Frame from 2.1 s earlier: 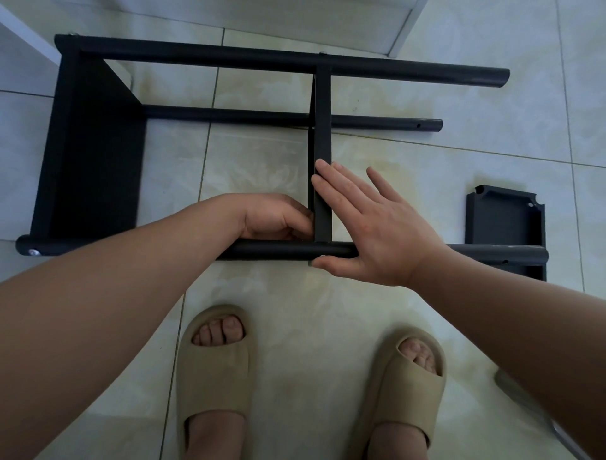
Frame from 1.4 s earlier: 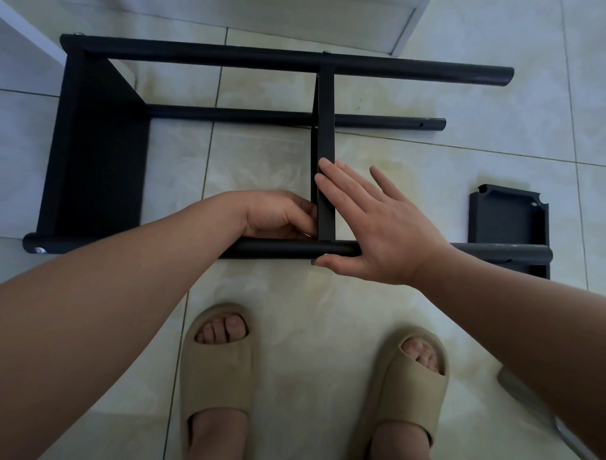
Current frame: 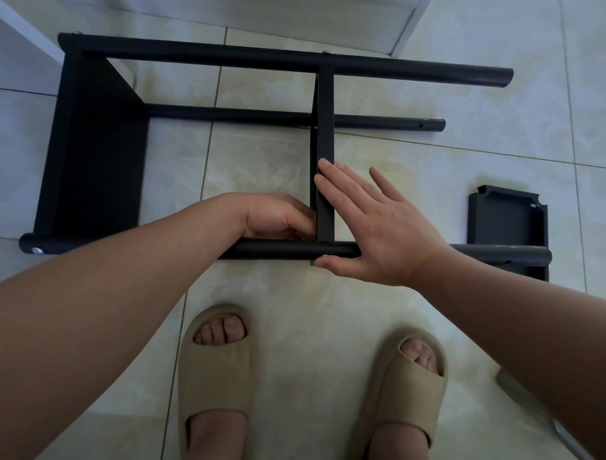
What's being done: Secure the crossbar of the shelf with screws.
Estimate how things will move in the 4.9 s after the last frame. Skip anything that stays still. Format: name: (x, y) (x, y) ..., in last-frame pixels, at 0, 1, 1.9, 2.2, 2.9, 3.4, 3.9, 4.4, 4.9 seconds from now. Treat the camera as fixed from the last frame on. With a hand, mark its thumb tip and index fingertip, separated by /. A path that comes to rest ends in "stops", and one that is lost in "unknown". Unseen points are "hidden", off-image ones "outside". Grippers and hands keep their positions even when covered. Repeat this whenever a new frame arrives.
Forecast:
black shelf frame: (324, 151) (322, 157) (348, 238) (343, 198) (335, 170) stops
left hand: (313, 239)/(323, 245) (300, 235)/(282, 265) (295, 182)/(316, 177) (304, 113)/(313, 107) (348, 133)/(336, 42) outside (595, 453)/outside (550, 412)/(548, 411) (528, 406)/(540, 413)
right hand: (316, 257)/(323, 173) (317, 266)/(326, 178) (533, 210)/(507, 142) (492, 164)/(486, 84) (526, 198)/(542, 104) outside outside (587, 432)/(566, 411) (584, 407)/(576, 395)

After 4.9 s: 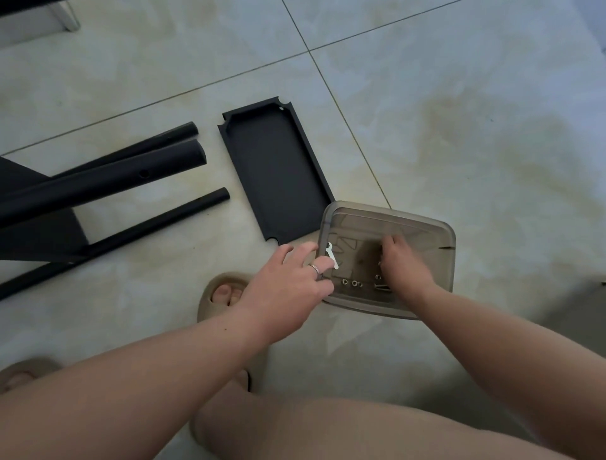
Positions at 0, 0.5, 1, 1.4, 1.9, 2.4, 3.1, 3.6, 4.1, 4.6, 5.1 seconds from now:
black shelf frame: (33, 204) (33, 204) (33, 204) (0, 171) (35, 158) (21, 155) (12, 152) (18, 153) (19, 154) (17, 156) (23, 155)
silver screw: hidden (371, 241) (126, 205) outside outside outside outside outside outside outside outside
left hand: (303, 294)/(313, 294) (302, 295)/(323, 275) outside/(30, 287) outside outside outside outside outside outside outside outside
right hand: (393, 258)/(388, 252) (371, 246)/(373, 240) (145, 197)/(110, 207) outside outside outside outside outside outside outside outside

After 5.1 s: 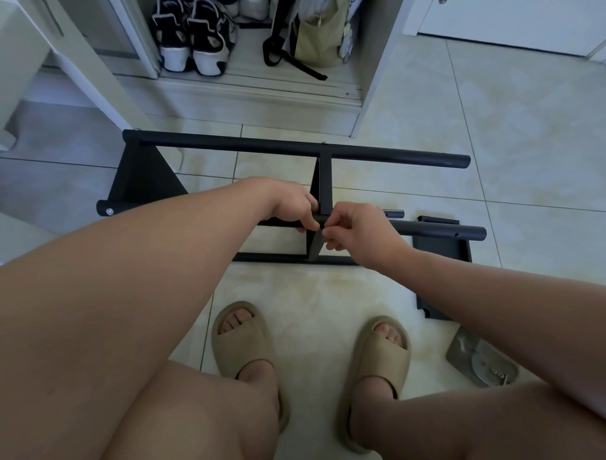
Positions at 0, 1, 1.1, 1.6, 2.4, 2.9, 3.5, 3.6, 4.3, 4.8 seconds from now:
left hand: (316, 229)/(314, 230) (316, 228)/(317, 225) (317, 228)/(316, 225) (316, 228)/(318, 227) (321, 222)/(316, 191) (467, 287)/(473, 281) (468, 375)/(478, 366) (472, 373)/(475, 366) (474, 374)/(482, 362) (469, 247)/(469, 278)
right hand: (330, 232)/(330, 235) (330, 230)/(332, 233) (330, 229)/(333, 232) (330, 226)/(329, 231) (358, 242)/(357, 226) (532, 339)/(520, 300) (512, 382)/(500, 373) (513, 385)/(500, 374) (502, 368)/(506, 366) (504, 282)/(518, 286)

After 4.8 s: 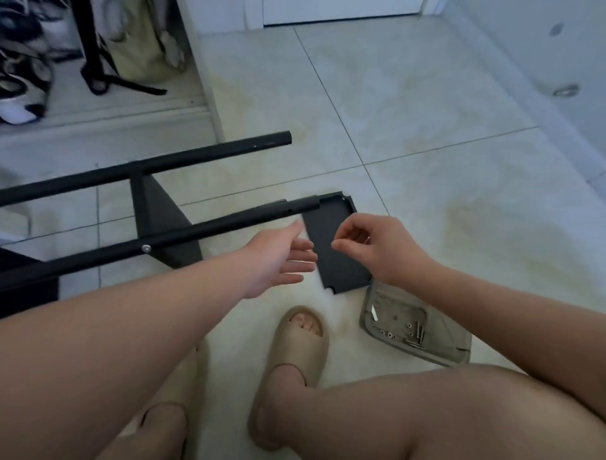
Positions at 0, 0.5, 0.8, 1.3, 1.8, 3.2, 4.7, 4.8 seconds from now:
black shelf frame: (161, 218) (161, 218) (161, 218) (161, 218) (183, 219) (200, 223) stops
left hand: (299, 222)/(313, 250) (137, 222)/(182, 265) (111, 275)/(136, 253) (101, 221)/(112, 217) (142, 239)/(161, 240) (172, 249)/(177, 249) (181, 248)/(184, 254) (182, 249)/(186, 255)
right hand: (332, 245)/(338, 245) (154, 256)/(136, 259) (147, 215)/(139, 216) (144, 257)/(138, 190) (138, 255)/(139, 189) (163, 267)/(170, 181) (159, 263)/(176, 191) (160, 262)/(177, 192)

